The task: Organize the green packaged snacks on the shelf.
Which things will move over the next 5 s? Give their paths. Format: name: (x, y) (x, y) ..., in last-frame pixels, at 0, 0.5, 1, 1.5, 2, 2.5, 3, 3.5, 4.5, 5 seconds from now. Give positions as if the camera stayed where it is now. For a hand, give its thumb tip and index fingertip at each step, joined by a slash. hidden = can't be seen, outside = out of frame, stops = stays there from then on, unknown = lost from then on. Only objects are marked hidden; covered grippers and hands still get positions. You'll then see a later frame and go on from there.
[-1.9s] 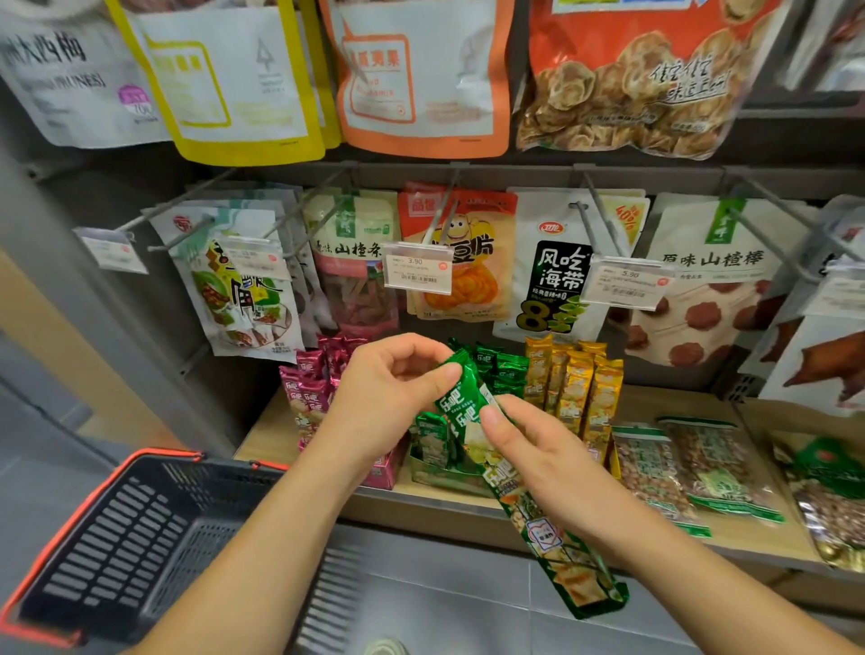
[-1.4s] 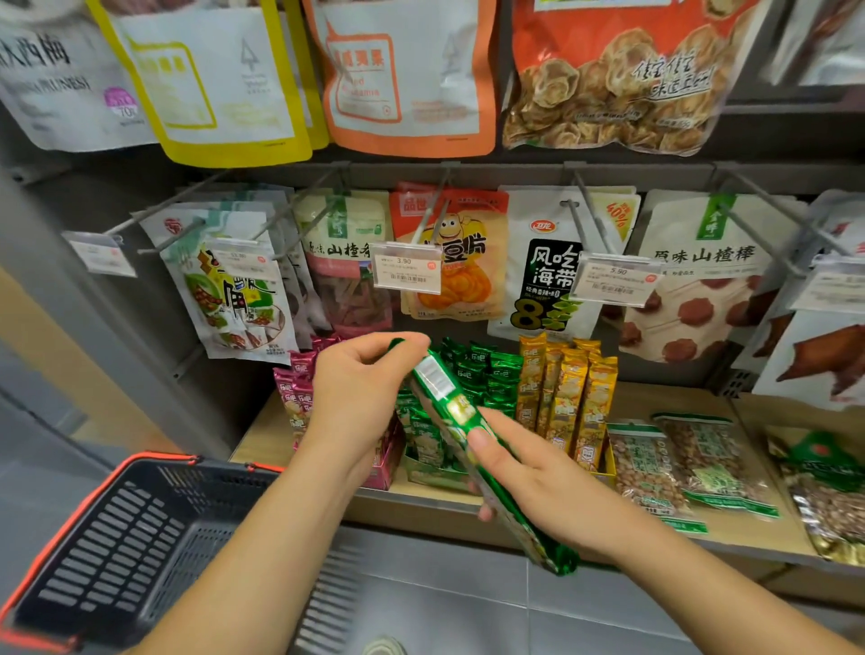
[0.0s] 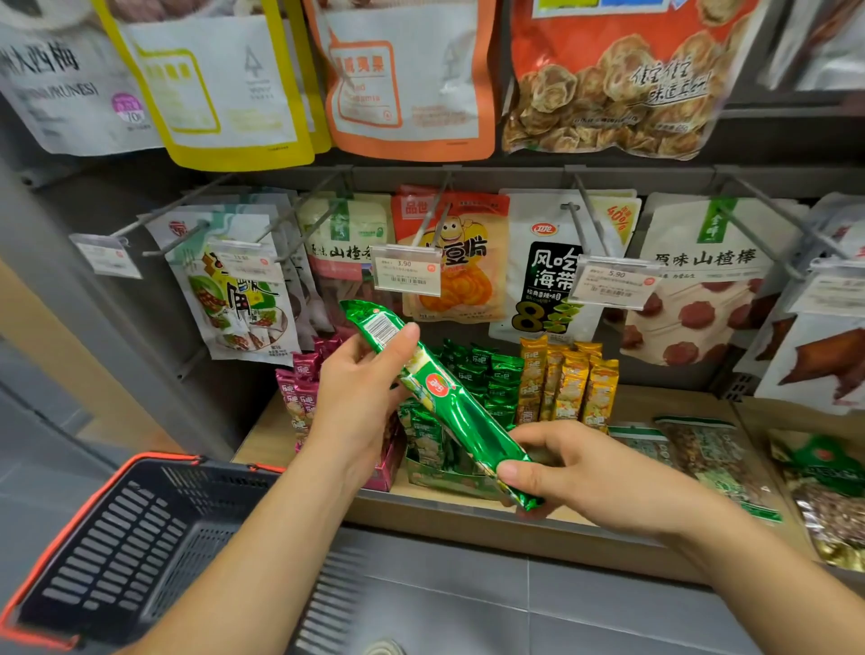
long green snack packet: (449, 405) (453, 383) (508, 452) (556, 395) (564, 384) (550, 395) (507, 398) (497, 400) (512, 427) (473, 403)
left hand: (416, 329)/(409, 331) (487, 391)/(465, 369) (545, 475)/(520, 431) (534, 462)/(516, 428) (544, 452)/(523, 373) (542, 462)/(543, 421) (540, 455)/(552, 434) (549, 465)/(541, 426) (411, 367)/(416, 356) (388, 328)/(396, 322)
right hand: (492, 468)/(486, 477) (488, 463)/(497, 387) (514, 409)/(505, 381) (570, 364)/(562, 367) (532, 383)/(522, 384) (538, 378)/(524, 379) (524, 408)/(501, 397) (514, 414)/(491, 406) (552, 448)/(507, 410) (530, 490)/(514, 424)

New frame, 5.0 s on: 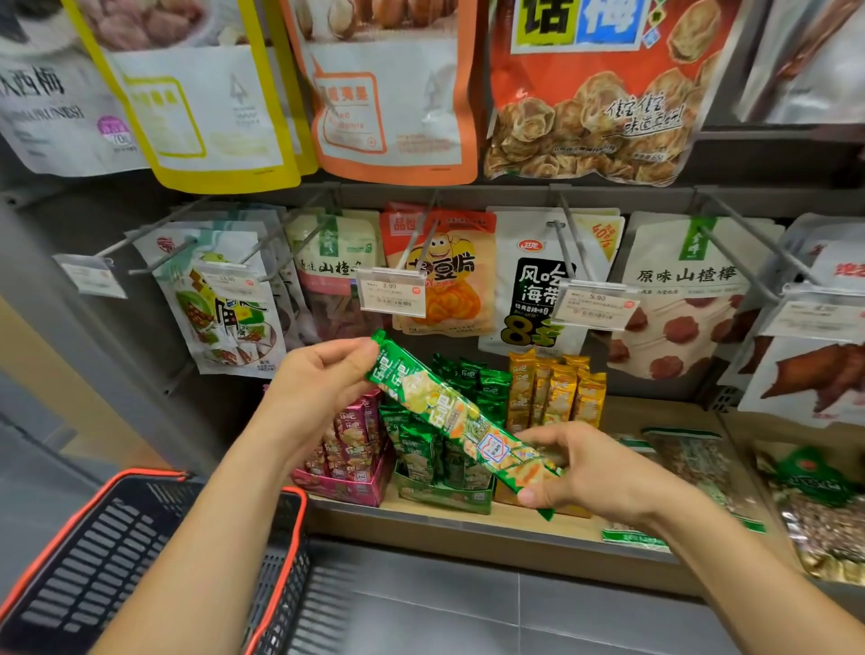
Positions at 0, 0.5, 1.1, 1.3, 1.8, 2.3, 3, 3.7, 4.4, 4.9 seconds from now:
long green snack packet: (459, 423) (445, 435) (450, 437) (449, 439) hidden hidden hidden hidden hidden hidden
long green snack packet: hidden hidden hidden hidden hidden hidden (508, 517) (578, 558) (527, 478) (510, 450)
left hand: (374, 349)/(382, 342) (408, 388)/(395, 347) (429, 422)/(447, 384) (426, 423)/(452, 389) (434, 460)/(450, 443) (427, 460)/(440, 452) (508, 421)/(521, 406) (488, 407)/(489, 422) (477, 419)/(491, 437) (431, 402)/(442, 394)
right hand: (516, 509)/(501, 441) (483, 493)/(495, 432) (503, 462)/(482, 423) (496, 471)/(480, 429) (476, 404)/(468, 382) (446, 405)/(443, 379) (498, 458)/(512, 391) (494, 448)/(493, 461) (480, 483)/(494, 416) (526, 496)/(521, 450)

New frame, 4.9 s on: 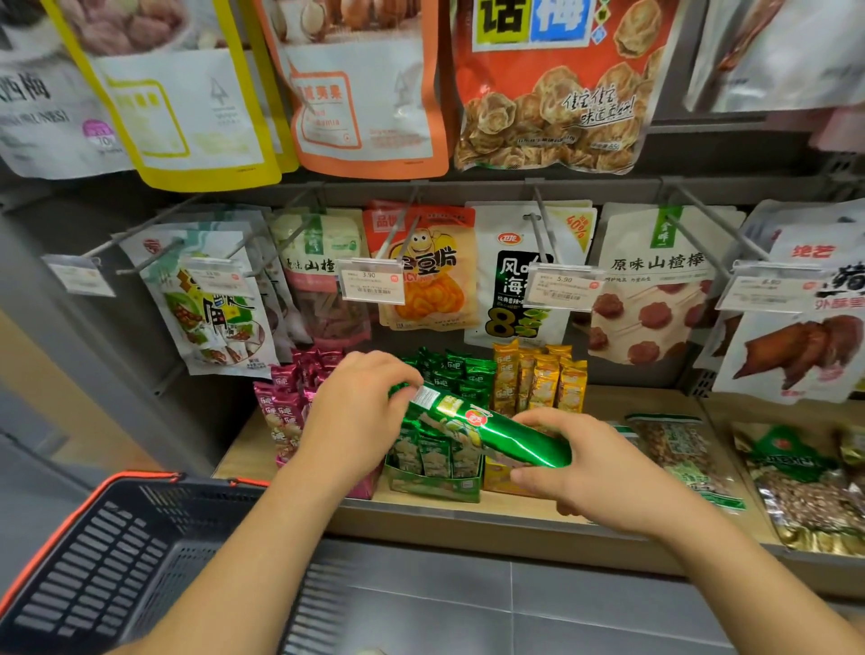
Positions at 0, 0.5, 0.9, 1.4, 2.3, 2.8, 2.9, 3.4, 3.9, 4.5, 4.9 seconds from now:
long green snack packet: (489, 429) (512, 445) (496, 420) (478, 465) (476, 416) (499, 389) (511, 383) (512, 384) (451, 370) (439, 396) hidden
left hand: (414, 387)/(424, 380) (488, 450)/(506, 428) (477, 444)/(485, 408) (492, 418)/(495, 407) (413, 351)/(426, 361) (393, 368)/(405, 378) (413, 376)/(431, 357) (444, 394)/(453, 361) (403, 427)/(425, 385) (418, 428)/(418, 373) (427, 437)/(436, 402)
right hand: (505, 471)/(499, 428) (523, 479)/(497, 463) (508, 431)/(507, 382) (485, 453)/(474, 414) (477, 461)/(479, 394) (552, 392)/(557, 360) (562, 381)/(570, 346) (548, 375)/(554, 358) (476, 371)/(475, 354) (445, 398)/(430, 364) (441, 402)/(440, 420)

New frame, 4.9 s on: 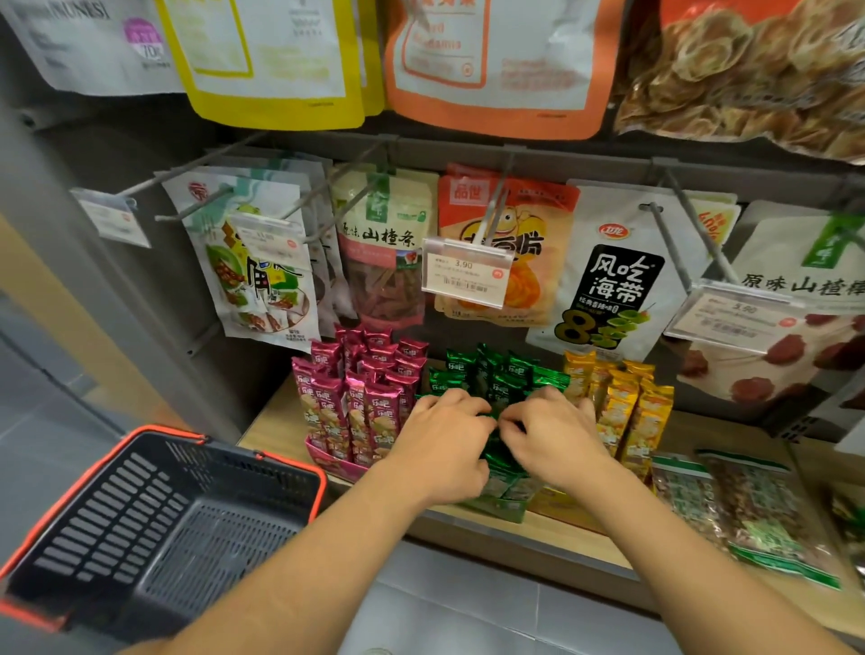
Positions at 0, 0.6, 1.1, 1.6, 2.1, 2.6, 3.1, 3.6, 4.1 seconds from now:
long green snack packet: hidden hidden (639, 412) (670, 547) (647, 575) (689, 619) (676, 602) (676, 612) (654, 577)
left hand: (484, 457)/(496, 415) (489, 460)/(502, 428) (480, 422)/(505, 426) (640, 498)/(649, 428) (587, 402)/(590, 419) (577, 460)/(590, 435) (542, 418)/(589, 421) (578, 473)/(614, 436) (545, 467)/(565, 465)
right hand: (503, 416)/(499, 437) (511, 373)/(505, 364) (731, 370)/(723, 351) (656, 427)/(647, 378) (606, 474)/(600, 525) (627, 446)/(582, 498) (619, 454)/(591, 493) (588, 508)/(589, 478) (587, 517)/(559, 493)

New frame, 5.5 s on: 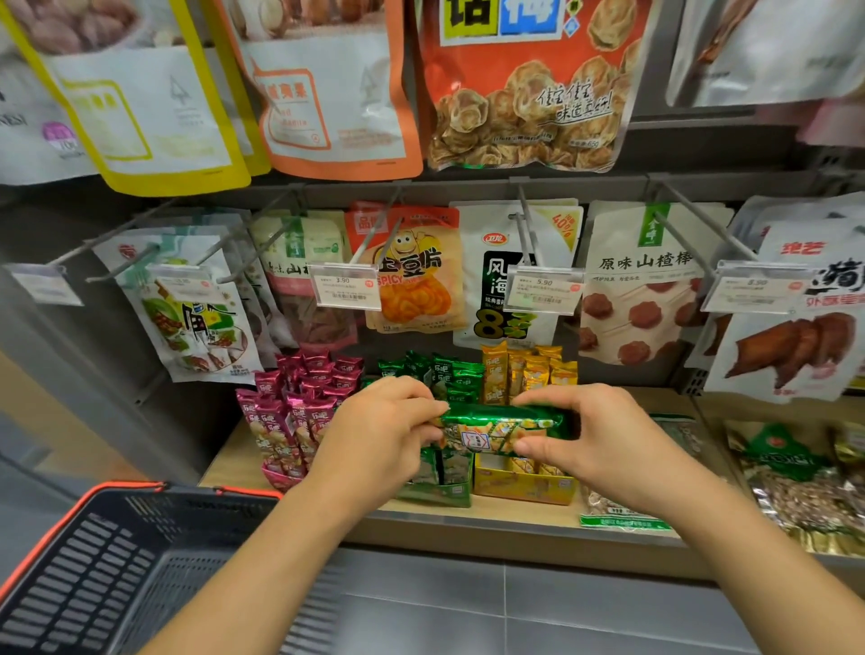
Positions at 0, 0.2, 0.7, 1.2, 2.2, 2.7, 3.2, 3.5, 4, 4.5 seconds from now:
long green snack packet: (484, 431) (492, 435) (480, 435) (490, 482) (466, 418) (482, 380) (497, 350) (442, 369) (432, 386) hidden
left hand: (432, 437)/(444, 413) (459, 436)/(477, 415) (465, 414)/(474, 396) (472, 408)/(471, 412) (399, 354)/(408, 360) (372, 372)/(364, 403) (410, 433)/(426, 380) (420, 442)/(434, 402) (419, 436)/(426, 408) (426, 437)/(427, 395)
right hand: (509, 442)/(503, 393) (499, 443)/(501, 392) (478, 434)/(485, 394) (460, 457)/(462, 429) (473, 472)/(465, 389) (536, 380)/(532, 332) (525, 362)/(524, 316) (460, 370)/(449, 329) (431, 379)/(430, 352) (429, 388)/(420, 392)

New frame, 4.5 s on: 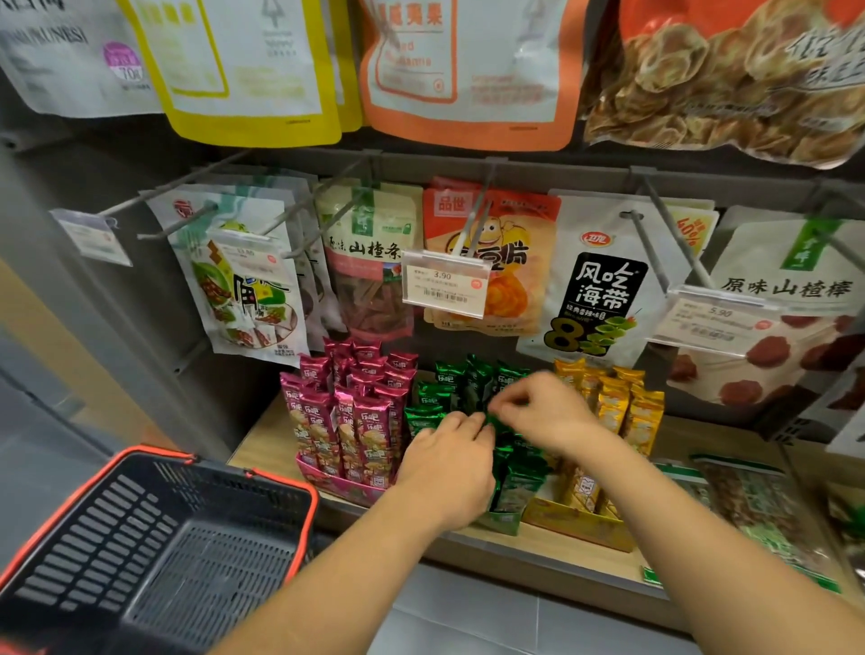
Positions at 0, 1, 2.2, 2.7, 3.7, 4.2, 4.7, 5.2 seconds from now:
long green snack packet: hidden (529, 371) (605, 568) (611, 506) (567, 474) (579, 498) (609, 536) (654, 461)
left hand: (489, 461)/(493, 410) (486, 453)/(495, 410) (580, 457)/(580, 452) (631, 472)/(608, 432) (522, 379)/(480, 339) (599, 450)/(570, 429) (641, 574)/(620, 525) (571, 510)/(572, 468)
right hand: (496, 403)/(484, 406) (543, 373)/(521, 334) (579, 486)/(555, 450) (569, 498)/(574, 449) (564, 523)/(549, 448) (588, 461)/(531, 428) (616, 459)/(600, 437) (728, 420)/(723, 405)

